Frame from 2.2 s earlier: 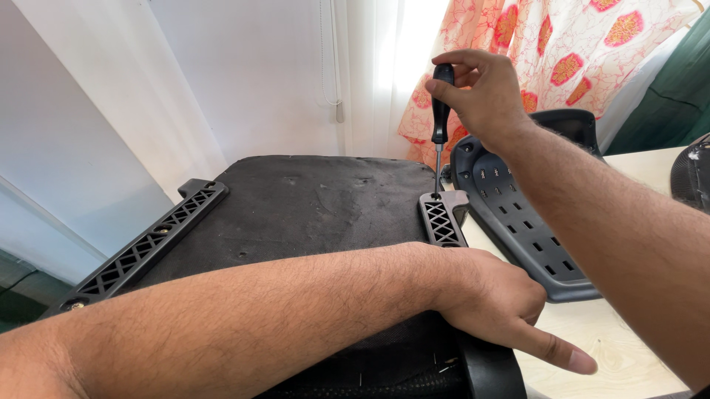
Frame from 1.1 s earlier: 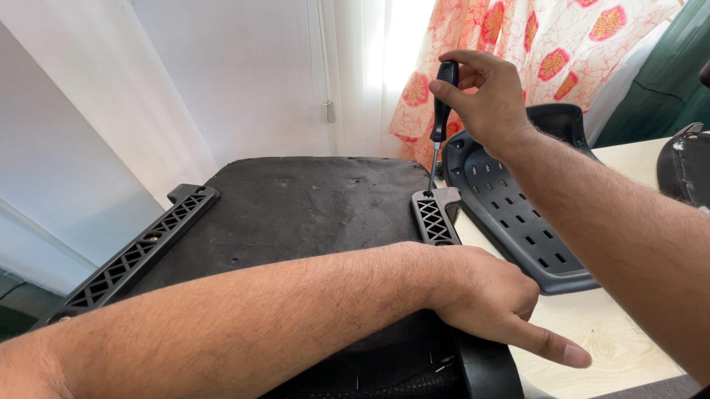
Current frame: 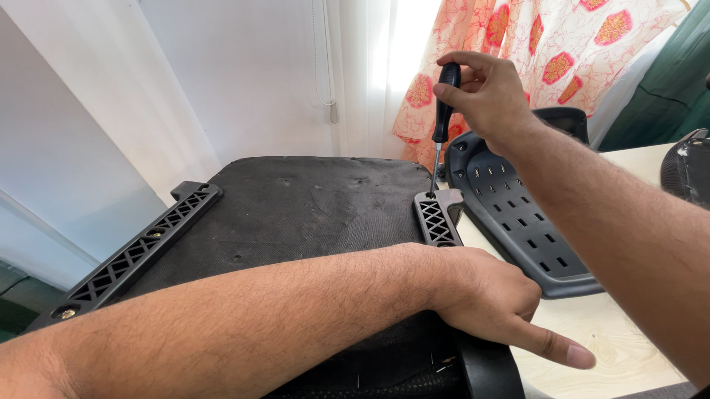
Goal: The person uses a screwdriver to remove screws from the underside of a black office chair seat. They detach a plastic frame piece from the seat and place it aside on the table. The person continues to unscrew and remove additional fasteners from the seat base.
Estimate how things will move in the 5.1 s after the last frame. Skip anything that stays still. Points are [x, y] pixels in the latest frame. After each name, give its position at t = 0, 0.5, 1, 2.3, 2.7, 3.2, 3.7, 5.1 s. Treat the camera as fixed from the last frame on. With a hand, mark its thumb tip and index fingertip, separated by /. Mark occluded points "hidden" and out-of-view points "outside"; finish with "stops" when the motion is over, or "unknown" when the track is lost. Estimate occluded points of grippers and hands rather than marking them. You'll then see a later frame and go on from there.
right hand: [437, 90]/[439, 67] [439, 92]/[442, 64] [436, 93]/[446, 69] [439, 82]/[459, 64] [436, 84]/[451, 69] [431, 84]/[447, 69] [430, 81]/[431, 67] [452, 65]/[449, 82]

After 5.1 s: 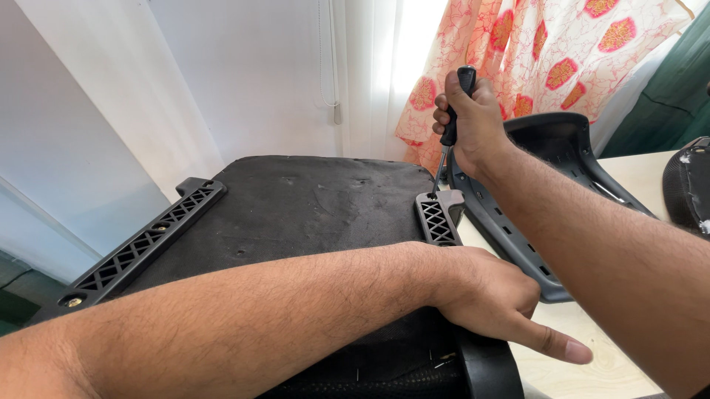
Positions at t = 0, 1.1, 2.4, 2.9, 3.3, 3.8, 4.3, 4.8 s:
black-handled screwdriver: [450, 130] [450, 128] [453, 132] [458, 135] [450, 131] [449, 133] [432, 132] [432, 129]
right hand: [458, 67]/[455, 84] [474, 68]/[449, 94] [452, 107]/[458, 104] [459, 113]/[477, 107] [437, 98]/[458, 98] [448, 109]/[441, 106] [421, 104]/[418, 101] [417, 91]/[423, 80]

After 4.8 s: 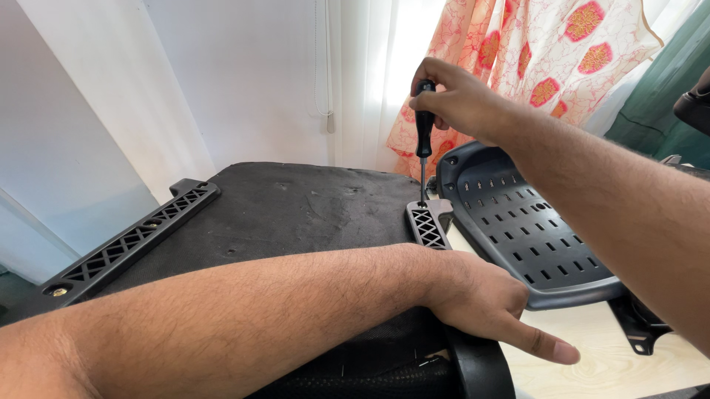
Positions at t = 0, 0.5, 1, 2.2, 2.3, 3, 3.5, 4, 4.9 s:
black-handled screwdriver: [424, 140] [433, 139] [439, 136] [436, 134] [433, 133] stops
left hand: [562, 359]/[465, 339] [564, 358]/[473, 336] [563, 351]/[476, 330] [565, 351]/[478, 329] [564, 352]/[476, 331] stops
right hand: [410, 103]/[415, 93] [425, 101]/[443, 79] [440, 97]/[460, 67] [426, 100]/[447, 73] [428, 98]/[442, 68] [426, 95]/[436, 75] [423, 95]/[443, 78] [429, 95]/[435, 76] [437, 84]/[433, 69]

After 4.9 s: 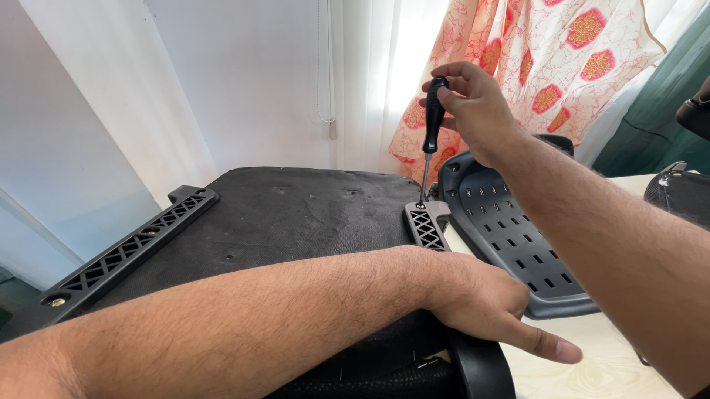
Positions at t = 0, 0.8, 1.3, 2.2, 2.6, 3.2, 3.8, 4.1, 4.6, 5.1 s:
right hand: [438, 89]/[435, 75] [430, 94]/[440, 76] [432, 95]/[445, 77] [422, 110]/[462, 78] [428, 99]/[435, 70] [421, 103]/[439, 75] [436, 94]/[451, 80] [439, 87]/[449, 70] [431, 99]/[444, 73] [433, 97]/[436, 70]

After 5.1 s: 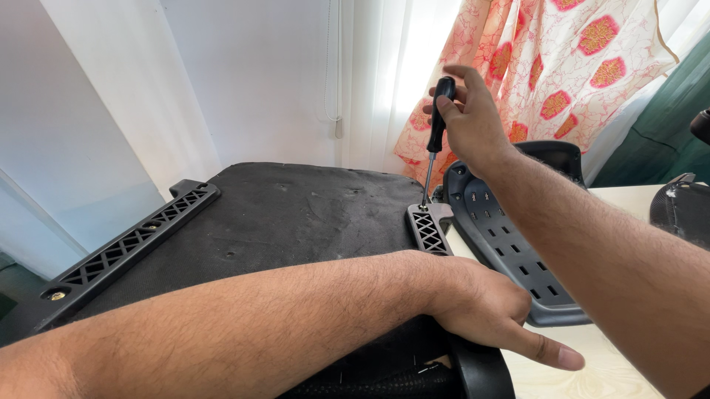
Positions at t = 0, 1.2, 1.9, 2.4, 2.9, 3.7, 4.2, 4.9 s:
black-handled screwdriver: [436, 137] [433, 138] [437, 139] [430, 139] [427, 134] [433, 137] [489, 153] [418, 192]
right hand: [441, 99]/[444, 72] [434, 89]/[430, 74] [431, 99]/[440, 79] [415, 109]/[431, 83] [421, 102]/[438, 73] [428, 91]/[434, 87] [430, 127]/[432, 126] [414, 206]/[426, 206]

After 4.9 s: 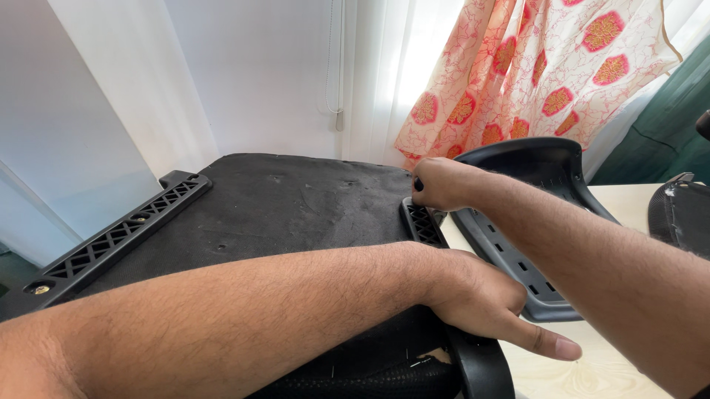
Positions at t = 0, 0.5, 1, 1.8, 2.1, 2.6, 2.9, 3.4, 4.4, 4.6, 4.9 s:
black-handled screwdriver: [419, 185] [493, 238] [507, 356] [468, 312] [457, 299] [429, 305] [429, 325] [461, 383] [461, 286] [456, 278] hidden
black office chair seat: [292, 241] [291, 238] [293, 238] [273, 262] [279, 259] [306, 279] [321, 280] [303, 316] [262, 348] [263, 347] [275, 342]
black plastic lattice armrest frame: [429, 237] [430, 234] [432, 235] [445, 289] [431, 270] [402, 283] [392, 300] [377, 358] [368, 375] [369, 372] [367, 369]
left hand: [564, 359]/[489, 327] [561, 359]/[485, 323] [563, 358]/[484, 330] [454, 260]/[435, 250] [340, 322]/[346, 394] [428, 373]/[379, 363] [418, 397]/[365, 382] outside outside outside outside
right hand: [415, 199]/[426, 200] [423, 206]/[450, 235] [418, 218]/[418, 246] [415, 211]/[413, 235] [413, 200]/[417, 219] [402, 214]/[409, 235] [401, 231]/[412, 255] [388, 286]/[407, 312] [426, 295]/[460, 281] [423, 292]/[444, 258] [426, 285]/[434, 269]

